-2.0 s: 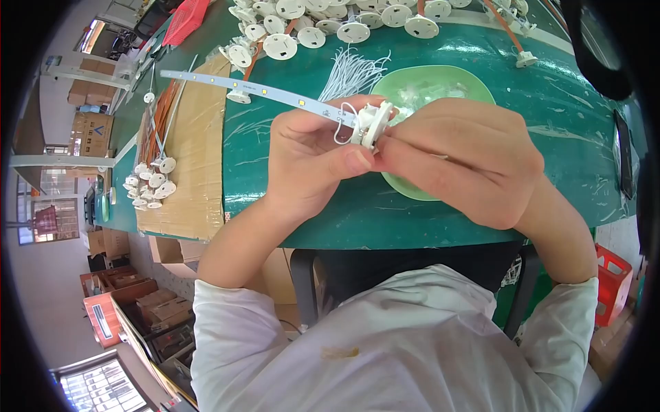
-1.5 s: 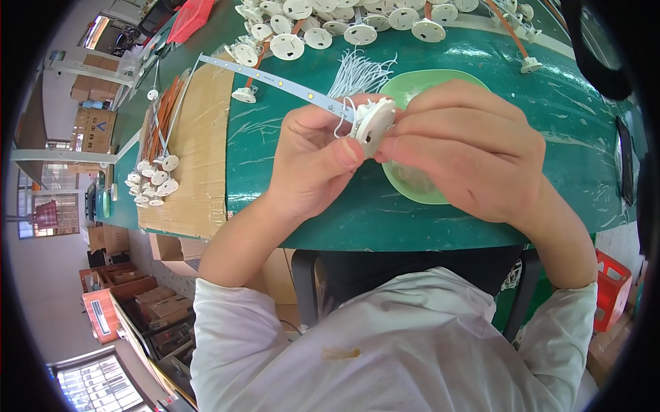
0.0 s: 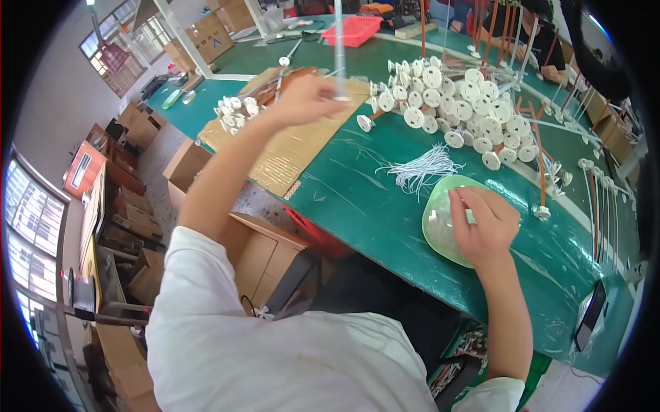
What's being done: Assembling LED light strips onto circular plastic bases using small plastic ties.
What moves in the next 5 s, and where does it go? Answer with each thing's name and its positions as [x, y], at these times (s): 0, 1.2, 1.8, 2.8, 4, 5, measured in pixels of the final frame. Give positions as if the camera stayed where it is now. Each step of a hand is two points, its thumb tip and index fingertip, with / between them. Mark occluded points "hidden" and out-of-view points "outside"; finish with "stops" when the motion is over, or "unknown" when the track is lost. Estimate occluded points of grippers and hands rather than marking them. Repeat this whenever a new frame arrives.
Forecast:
LED strip with round white base: hidden hidden hidden [495, 119] [502, 154] [492, 138]
left hand: [343, 104]/[341, 101] [423, 119]/[409, 127] [431, 141]/[417, 145] [479, 179]/[499, 161] [462, 212]/[476, 183] [460, 217]/[488, 181]
right hand: [456, 193]/[460, 191] [494, 164]/[497, 164] [438, 75]/[444, 69] [488, 194]/[498, 179] [466, 205]/[479, 201] [480, 202]/[485, 190]

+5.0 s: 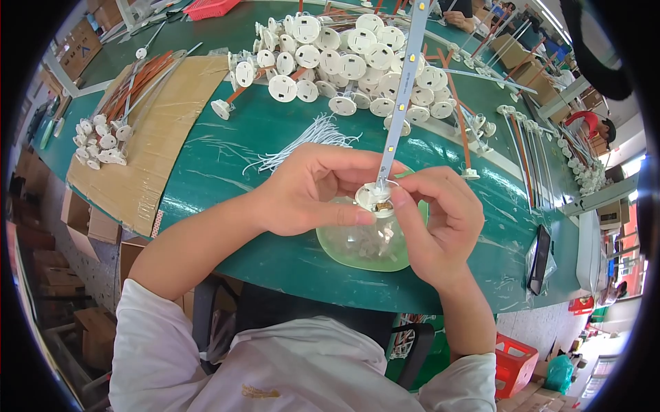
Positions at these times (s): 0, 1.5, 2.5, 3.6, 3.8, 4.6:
LED strip with round white base: [402, 103] [324, 80] [328, 92] [317, 134] [311, 140] hidden
left hand: [368, 224]/[400, 164] [367, 184]/[366, 125] [364, 178]/[361, 124] [354, 183]/[373, 132] [359, 186]/[374, 139] [323, 118]/[357, 87]
right hand: [392, 195]/[398, 180] [389, 194]/[393, 171] [390, 190]/[388, 190] [380, 192]/[382, 185] [382, 189]/[386, 186] [413, 183]/[414, 171]

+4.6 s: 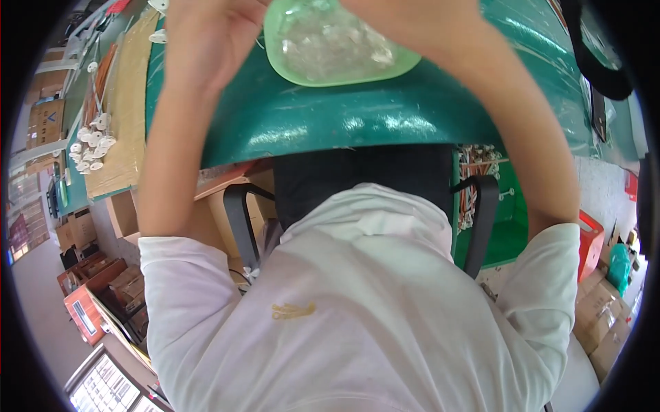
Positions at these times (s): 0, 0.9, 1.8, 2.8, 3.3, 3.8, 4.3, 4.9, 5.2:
LED strip with round white base: hidden [123, 141] [124, 77] [126, 78] [121, 85] [127, 77] [129, 78] hidden hidden
left hand: outside [213, 233]/[192, 106] [119, 120]/[107, 121] [125, 121]/[110, 121] [127, 118]/[117, 122] [126, 117]/[119, 119] [118, 129]/[119, 127] unknown
right hand: outside [429, 250]/[420, 241] [474, 176]/[459, 161] [389, 181]/[384, 174] [349, 149]/[343, 142] [357, 159]/[349, 151] [420, 67]/[413, 59] [363, 30]/[358, 24] [357, 26]/[352, 22]

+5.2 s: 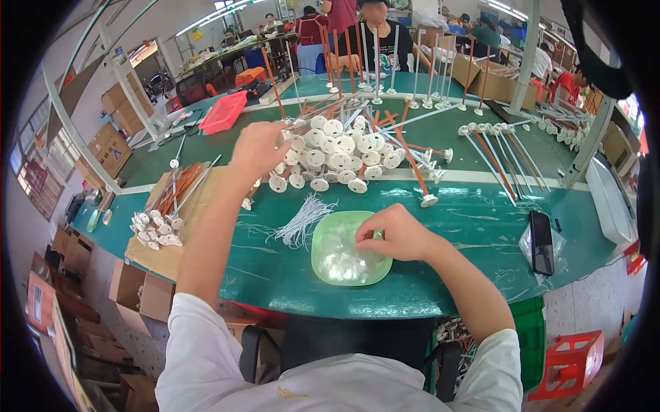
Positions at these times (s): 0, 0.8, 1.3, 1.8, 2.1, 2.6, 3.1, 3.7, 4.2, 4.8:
LED strip with round white base: [299, 124] [339, 69] [410, 100] [407, 112] [414, 164] [403, 178] [416, 139] [403, 100] [408, 102] [390, 104]
left hand: [288, 143]/[279, 129] [325, 156]/[322, 126] [366, 183]/[373, 146] [362, 179]/[374, 156] [350, 173]/[348, 137] [340, 167]/[336, 132] [359, 186]/[365, 148] [355, 185]/[368, 168] [366, 191]/[372, 155] [359, 171]/[346, 140]
right hand: [362, 246]/[360, 242] [368, 147]/[359, 150] [386, 117]/[383, 116] [382, 134]/[378, 127] [390, 178]/[387, 158] [392, 202]/[387, 179] [386, 153]/[386, 132] [372, 149]/[372, 140] [385, 127]/[388, 113] [372, 158]/[367, 139]

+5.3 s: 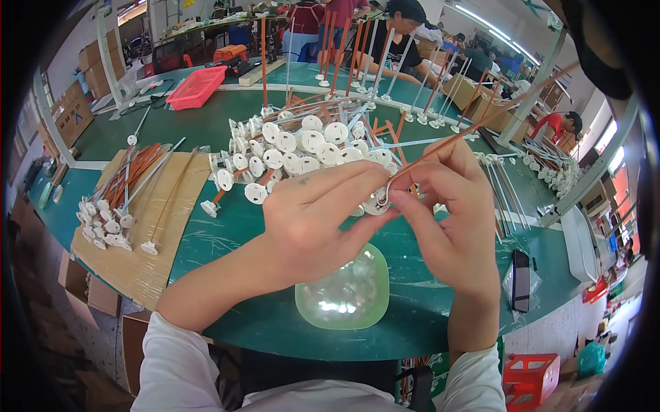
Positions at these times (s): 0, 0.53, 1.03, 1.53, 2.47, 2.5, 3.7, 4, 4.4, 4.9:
LED strip with round white base: [459, 136] [430, 111] [421, 117] [466, 139] [462, 239] [468, 219] [435, 108] [450, 138] [442, 165] [438, 163]
left hand: [385, 209]/[385, 171] [386, 211]/[379, 167] [381, 211]/[376, 172] [378, 205]/[384, 161] [336, 186]/[358, 153] [337, 186]/[359, 155] [380, 206]/[387, 163] [365, 212]/[386, 162] [367, 220]/[389, 172] [362, 216]/[387, 139]
right hand: [402, 196]/[401, 184] [454, 171]/[454, 160] [416, 185]/[416, 175] [426, 179]/[433, 172] [366, 198]/[358, 196] [366, 197]/[359, 194] [396, 191]/[389, 172] [410, 196]/[404, 179] [406, 207]/[399, 188] [400, 197]/[401, 180]

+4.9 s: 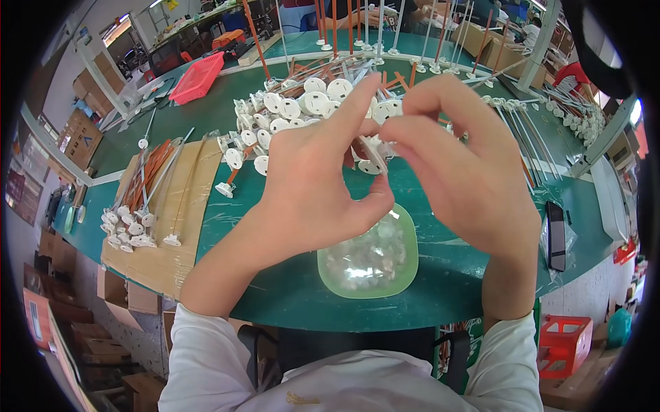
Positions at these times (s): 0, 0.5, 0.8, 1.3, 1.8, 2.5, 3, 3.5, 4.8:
LED strip with round white base: [449, 101] [440, 108] [411, 100] [341, 136] [270, 156] [300, 232] [308, 235] [310, 234] [304, 233]
left hand: [373, 171]/[384, 82] [366, 176]/[389, 82] [359, 153]/[370, 109] [273, 163]/[299, 158] [285, 194]/[316, 162] [347, 268]/[352, 213] [344, 267]/[350, 215] [346, 273]/[356, 222] [346, 251]/[339, 226]
right hand: [411, 144]/[407, 123] [400, 158]/[390, 139] [426, 134]/[426, 124] [390, 228]/[384, 217] [387, 235]/[384, 228] [384, 251]/[382, 242] [375, 263]/[377, 253] [388, 258]/[383, 253] [377, 246]/[375, 239]

